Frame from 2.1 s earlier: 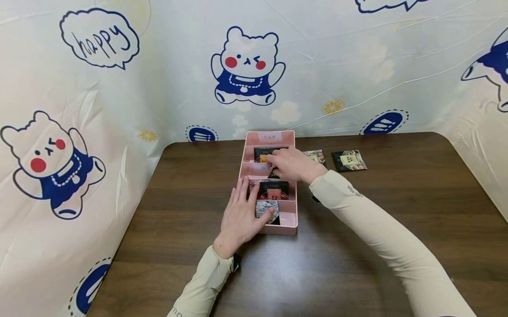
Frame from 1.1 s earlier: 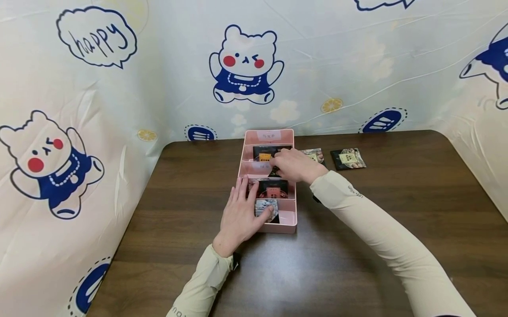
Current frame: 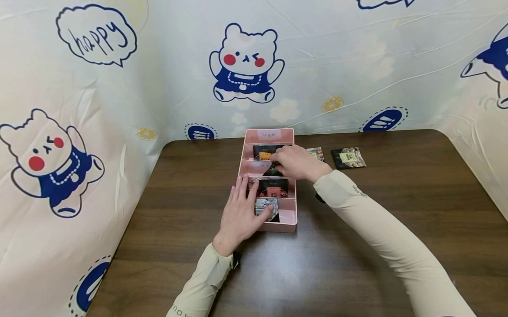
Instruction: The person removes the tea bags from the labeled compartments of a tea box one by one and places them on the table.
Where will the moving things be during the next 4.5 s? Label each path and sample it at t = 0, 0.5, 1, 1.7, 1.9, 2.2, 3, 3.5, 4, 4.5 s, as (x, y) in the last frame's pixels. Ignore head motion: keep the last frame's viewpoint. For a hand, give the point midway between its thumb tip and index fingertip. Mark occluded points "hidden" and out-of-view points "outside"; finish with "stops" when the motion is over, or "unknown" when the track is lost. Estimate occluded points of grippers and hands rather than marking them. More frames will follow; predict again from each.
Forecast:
black tea bag with green label: (275, 170) (273, 168) (272, 167) (275, 161) (275, 161) (277, 160) (291, 156) (304, 155) (328, 154) (348, 157)
right hand: (266, 166) (267, 164) (269, 161) (273, 155) (274, 155) (276, 153) (293, 150) (306, 148) (329, 147) (350, 151)

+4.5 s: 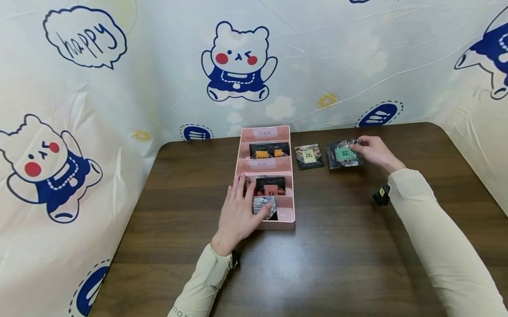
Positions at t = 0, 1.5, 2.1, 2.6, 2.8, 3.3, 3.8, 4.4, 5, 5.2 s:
black tea bag with green label: (344, 153) (385, 151) (379, 154) (379, 152) (378, 154) stops
right hand: (346, 147) (388, 146) (384, 149) (387, 154) (386, 158) (391, 158) (386, 155) (357, 140) (308, 136) (293, 138)

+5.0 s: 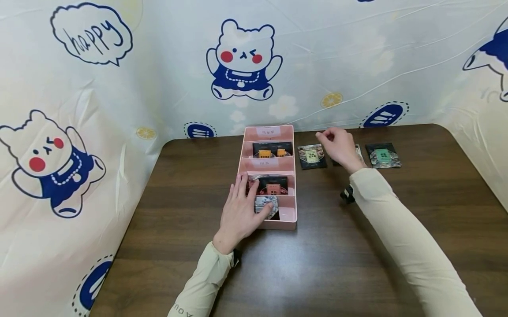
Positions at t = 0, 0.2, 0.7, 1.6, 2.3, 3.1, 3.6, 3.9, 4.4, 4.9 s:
black tea bag with orange label: (264, 151) (264, 151) (264, 151) (264, 151) (263, 152) (264, 152) (266, 152) (269, 151) (272, 151) (274, 149)
right hand: (312, 136) (297, 138) (273, 144) (265, 146) (263, 151) (264, 152) (266, 151) (269, 150) (273, 147) (276, 144)

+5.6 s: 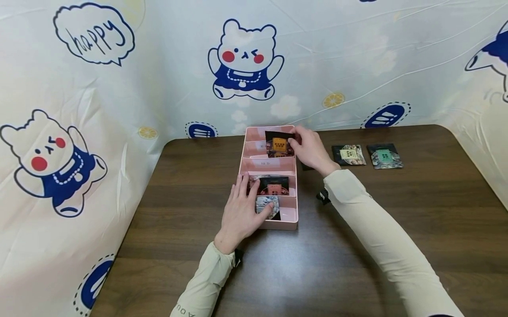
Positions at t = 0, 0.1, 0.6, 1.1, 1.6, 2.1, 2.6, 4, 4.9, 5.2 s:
black tea bag with orange label: (279, 145) (280, 144) (284, 141) (290, 142) (298, 146) (308, 148) (316, 151) (314, 173) (315, 184) (315, 186)
right hand: (282, 137) (282, 136) (286, 132) (293, 130) (301, 133) (312, 135) (320, 138) (316, 160) (317, 172) (317, 175)

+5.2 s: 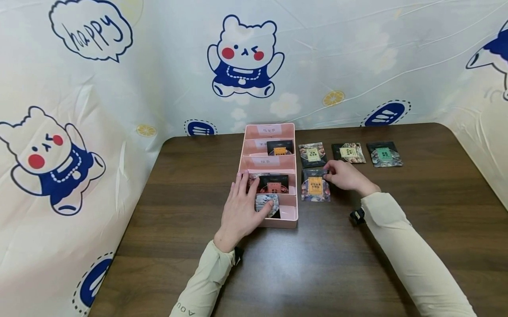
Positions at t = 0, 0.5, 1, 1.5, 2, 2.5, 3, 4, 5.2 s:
right hand: (317, 173) (317, 175) (318, 175) (318, 175) (318, 174) (313, 168) (294, 156) (267, 146) (259, 144)

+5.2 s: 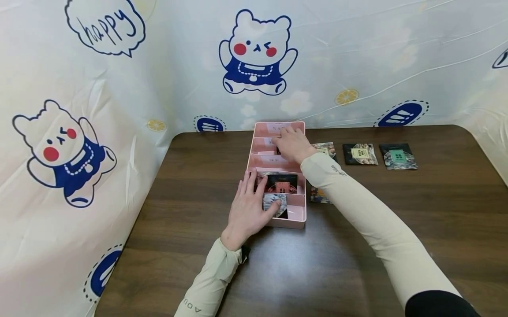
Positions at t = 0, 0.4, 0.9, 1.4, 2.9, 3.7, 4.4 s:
black tea bag with orange label: (282, 150) (282, 150) (282, 149) (289, 149) (289, 149) (292, 146) (295, 142)
right hand: (268, 143) (268, 142) (270, 141) (283, 142) (288, 146) (293, 141) (298, 136)

